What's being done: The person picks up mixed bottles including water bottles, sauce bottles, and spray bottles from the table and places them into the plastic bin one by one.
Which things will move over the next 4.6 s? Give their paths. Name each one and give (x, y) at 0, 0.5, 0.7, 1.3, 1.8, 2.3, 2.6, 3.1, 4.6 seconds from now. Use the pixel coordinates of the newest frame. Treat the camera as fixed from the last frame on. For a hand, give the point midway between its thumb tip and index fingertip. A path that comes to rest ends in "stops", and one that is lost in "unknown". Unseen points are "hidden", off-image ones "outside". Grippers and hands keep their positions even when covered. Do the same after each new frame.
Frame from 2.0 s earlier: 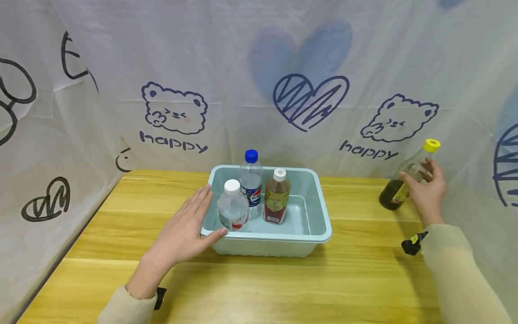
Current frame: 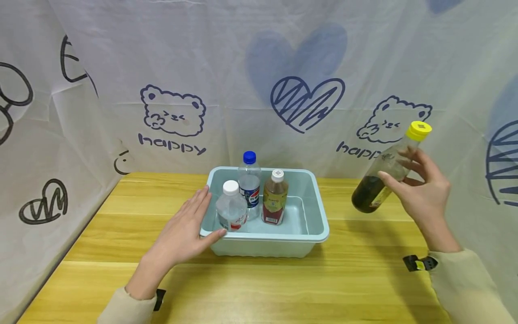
dark sauce bottle with yellow cap: (388, 171) (376, 165) (370, 163) (346, 163) (322, 171) (301, 181) (289, 187) (276, 196) (265, 209)
right hand: (383, 161) (373, 156) (367, 154) (345, 155) (320, 163) (298, 171) (287, 178) (272, 189) (263, 201)

